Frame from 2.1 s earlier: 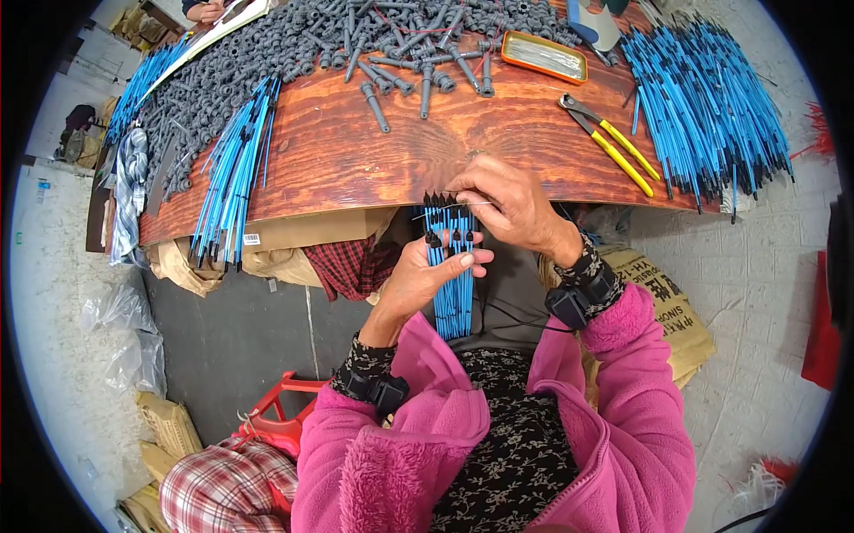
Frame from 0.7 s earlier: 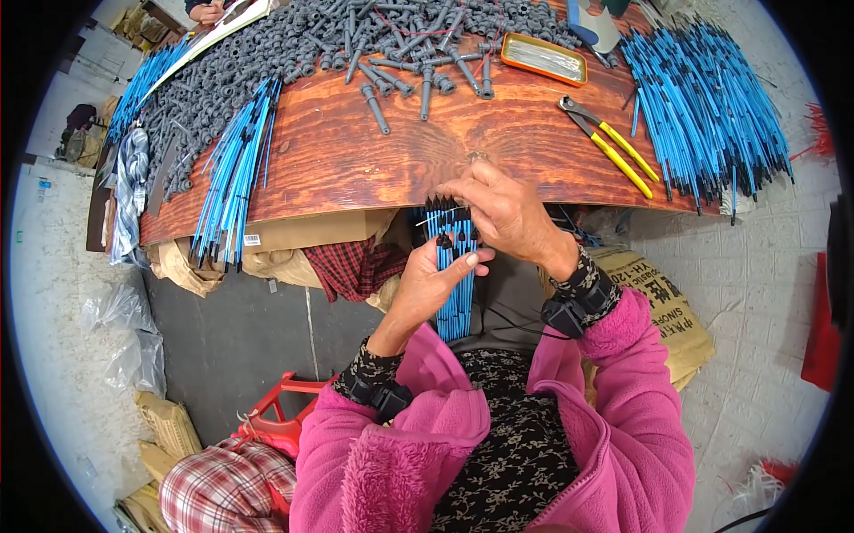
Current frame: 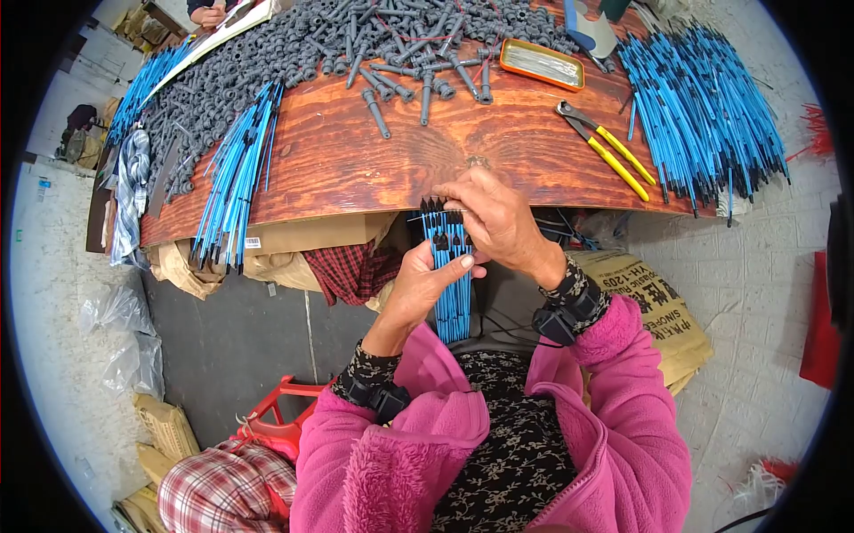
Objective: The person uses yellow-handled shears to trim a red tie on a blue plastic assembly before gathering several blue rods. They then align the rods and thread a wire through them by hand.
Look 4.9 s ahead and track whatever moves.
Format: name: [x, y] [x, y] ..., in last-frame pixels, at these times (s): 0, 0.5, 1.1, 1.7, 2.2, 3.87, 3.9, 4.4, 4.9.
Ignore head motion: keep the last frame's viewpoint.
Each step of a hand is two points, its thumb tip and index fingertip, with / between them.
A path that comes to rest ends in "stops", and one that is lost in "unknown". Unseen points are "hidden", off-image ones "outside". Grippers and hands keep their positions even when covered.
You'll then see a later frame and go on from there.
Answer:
bundle of blue rods with black tips: [451, 270] [449, 273] [450, 273] [452, 273] [454, 274] [399, 294] [398, 295] [390, 300] [453, 398]
thin metal wire: [432, 213] [428, 215] [429, 217] [432, 215] [428, 219] hidden hidden [313, 302] [414, 473]
left hand: [470, 258]/[470, 241] [465, 258]/[468, 243] [467, 258]/[473, 245] [468, 257]/[472, 243] [470, 262]/[476, 253] [401, 309]/[406, 304] [402, 310]/[406, 305] [404, 328]/[407, 314] [478, 433]/[500, 403]
right hand: [463, 205]/[446, 193] [451, 204]/[440, 194] [449, 205]/[437, 196] [449, 204]/[438, 193] [441, 211]/[437, 196] [419, 335]/[413, 306] [420, 335]/[414, 307] [425, 321]/[420, 299] [467, 361]/[440, 339]

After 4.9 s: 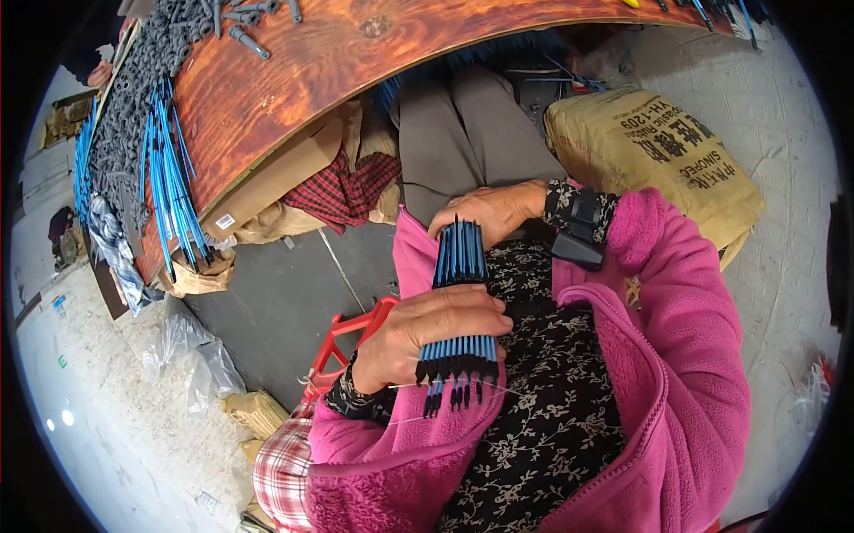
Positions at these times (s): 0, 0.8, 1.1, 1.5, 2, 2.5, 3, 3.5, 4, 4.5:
bundle of blue rods with black tips: [459, 314] [469, 313] [426, 295] [458, 300] [452, 281] [444, 276] [452, 279] [462, 295] [464, 300] [470, 305]
thin metal wire: [434, 414] [456, 422] [412, 390] [450, 407] [457, 383] [449, 374] [456, 386] [465, 397] [467, 396] [474, 396]
left hand: [486, 363]/[502, 321] [489, 364]/[507, 325] [433, 365]/[466, 333] [493, 352]/[503, 312] [470, 357]/[497, 274] [485, 327]/[487, 282] [491, 340]/[495, 296] [463, 384]/[495, 373] [427, 244]/[439, 243] [448, 248]/[449, 217]
right hand: [476, 256]/[437, 240] [468, 251]/[431, 235] [474, 258]/[428, 239] [487, 234]/[434, 244] [416, 206]/[405, 233] [400, 210]/[387, 223] [408, 217]/[406, 232] [426, 235]/[430, 246] [424, 250]/[432, 255] [432, 253]/[422, 256]

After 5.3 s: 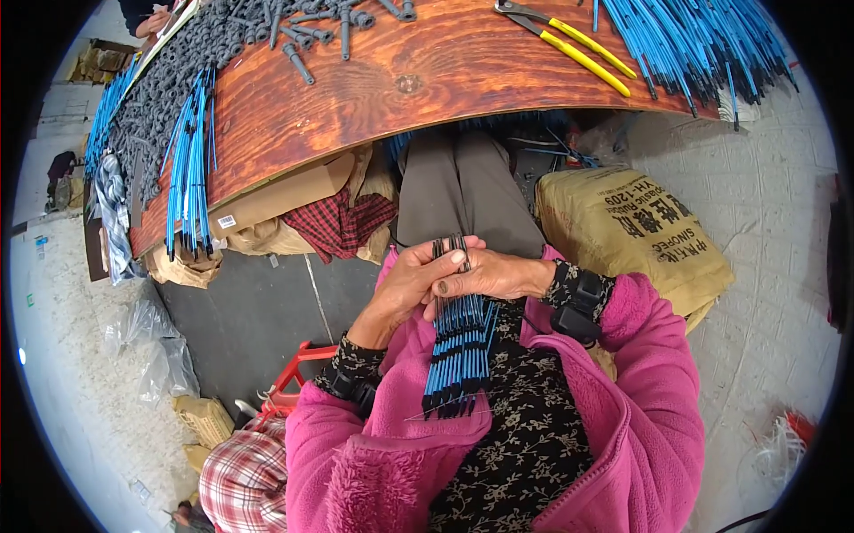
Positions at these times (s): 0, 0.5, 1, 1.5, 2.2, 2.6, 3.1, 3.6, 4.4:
bundle of blue rods with black tips: [460, 333] [459, 327] [462, 331] [461, 327] [454, 307] [445, 299] [445, 300] [462, 293] [452, 322]
yellow-handled shears: [567, 40] [567, 40] [567, 40] [567, 40] [575, 35] hidden hidden hidden [588, 40]
left hand: [458, 247]/[474, 245] [466, 247]/[477, 240] [476, 256]/[489, 251] [470, 250]/[486, 248] [460, 242]/[473, 238] [450, 236]/[463, 234] [453, 235]/[466, 233] [467, 241]/[479, 239] [463, 252]/[476, 252]
right hand: [441, 288]/[429, 297] [474, 282]/[456, 271] [466, 188]/[411, 203] [428, 258]/[392, 254] [559, 38]/[561, 19] outside outside outside [488, 205]/[470, 205]

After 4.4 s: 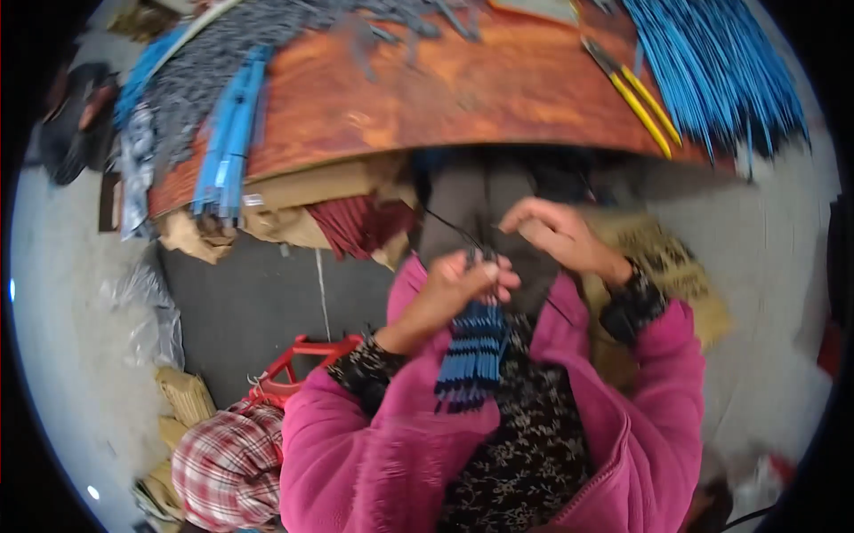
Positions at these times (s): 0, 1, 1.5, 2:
thin metal wire: [496, 227] [507, 257] [496, 251] [498, 256]
right hand: [527, 233]/[510, 230] [525, 266]/[510, 255] [524, 267]/[511, 249] [525, 262]/[510, 248]

